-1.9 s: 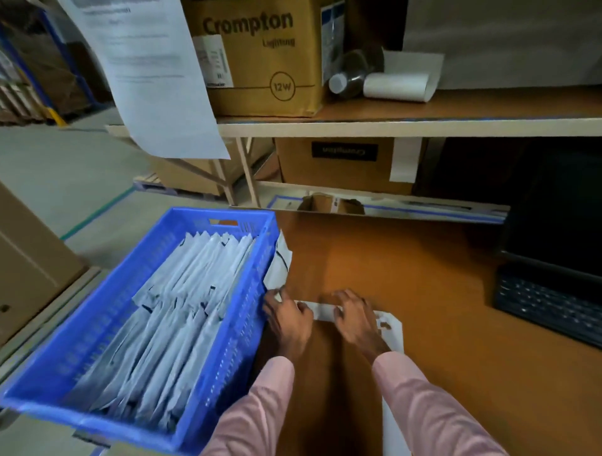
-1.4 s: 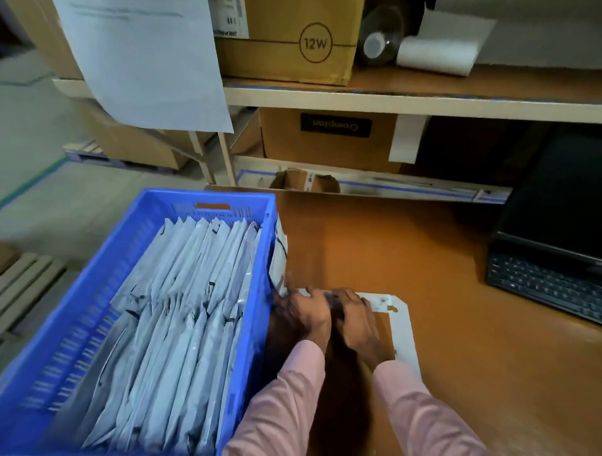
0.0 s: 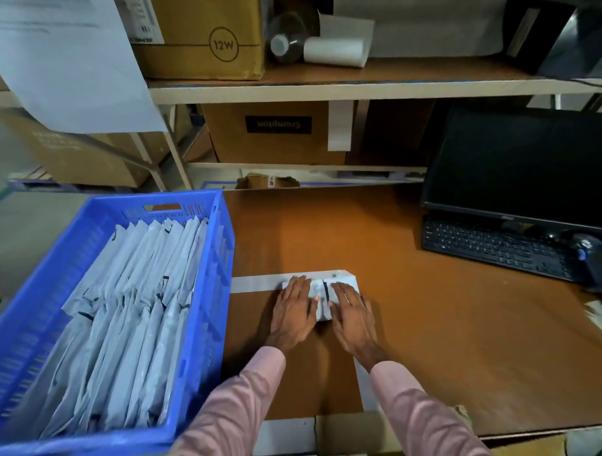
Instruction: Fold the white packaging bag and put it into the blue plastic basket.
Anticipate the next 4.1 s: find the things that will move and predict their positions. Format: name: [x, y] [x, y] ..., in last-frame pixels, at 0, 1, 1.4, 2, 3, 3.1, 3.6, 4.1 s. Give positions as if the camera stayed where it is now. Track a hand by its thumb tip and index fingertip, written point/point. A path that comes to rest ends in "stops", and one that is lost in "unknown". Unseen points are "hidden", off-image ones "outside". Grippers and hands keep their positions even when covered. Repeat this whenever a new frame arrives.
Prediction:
white packaging bag with black stripe: [319, 299] [321, 297] [322, 297] [322, 298] [331, 309] stops
left hand: [314, 295]/[309, 277] [312, 294]/[309, 278] [311, 297]/[308, 280] [315, 296]/[311, 278] [312, 312]/[317, 300] [321, 300]/[323, 284] stops
right hand: [335, 303]/[333, 288] [332, 297]/[332, 279] [333, 297]/[333, 279] [331, 295]/[329, 282] [346, 314]/[343, 297] [342, 305]/[343, 288] stops

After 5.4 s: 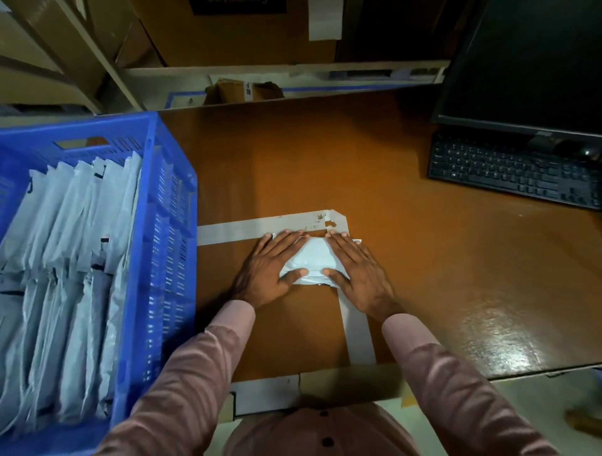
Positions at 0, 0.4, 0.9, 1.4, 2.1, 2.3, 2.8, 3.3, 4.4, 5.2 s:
white packaging bag with black stripe: [314, 260] [315, 259] [317, 273] [319, 273] [318, 269] [318, 268] [316, 267] [315, 267] [310, 270] [313, 273]
left hand: [304, 266]/[304, 235] [303, 265]/[304, 235] [285, 290]/[299, 256] [282, 261]/[274, 244] [306, 266]/[307, 242] [307, 265]/[309, 241] [306, 269]/[306, 248] [306, 270]/[305, 249] [295, 276]/[292, 251] [303, 292]/[303, 262]
right hand: [327, 267]/[333, 235] [327, 266]/[332, 234] [357, 290]/[334, 257] [340, 258]/[351, 230] [327, 276]/[331, 250] [327, 274]/[330, 249] [330, 270]/[331, 247] [327, 270]/[327, 248] [326, 273]/[322, 250] [325, 287]/[318, 259]

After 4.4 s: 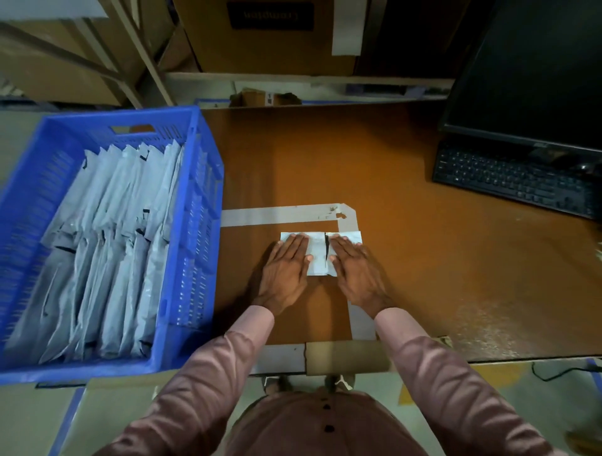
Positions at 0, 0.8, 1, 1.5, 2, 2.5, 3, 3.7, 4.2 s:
white packaging bag with black stripe: [321, 253] [323, 255] [322, 256] [326, 258] [327, 261] [325, 266] [259, 242] outside outside
left hand: [307, 256]/[305, 236] [314, 271]/[314, 246] [305, 270]/[306, 245] [299, 263]/[300, 248] [303, 274]/[299, 249] [311, 275]/[304, 248] [261, 272]/[249, 235] outside outside
right hand: [335, 256]/[332, 237] [333, 269]/[328, 244] [339, 268]/[337, 248] [350, 264]/[348, 249] [353, 271]/[354, 247] [345, 281]/[339, 255] [277, 258]/[258, 206] [18, 289]/outside [32, 310]/[20, 304]

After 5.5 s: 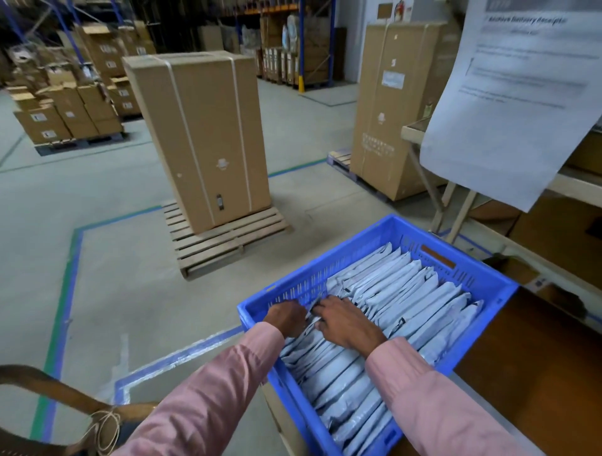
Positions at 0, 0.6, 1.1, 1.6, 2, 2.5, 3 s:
white packaging bag with black stripe: [309, 315] [315, 314] [323, 309] [331, 301] hidden hidden hidden
left hand: [301, 316]/[294, 314] [302, 314]/[300, 316] [312, 314]/[308, 309] [324, 346]/[318, 310] [344, 355]/[353, 322] [382, 291]/[386, 274] [348, 330]/[360, 299]
right hand: [315, 322]/[313, 311] [319, 319]/[320, 304] [338, 345]/[320, 305] [348, 317]/[339, 292] [383, 286]/[416, 282] [393, 293]/[414, 287] [364, 321]/[396, 315]

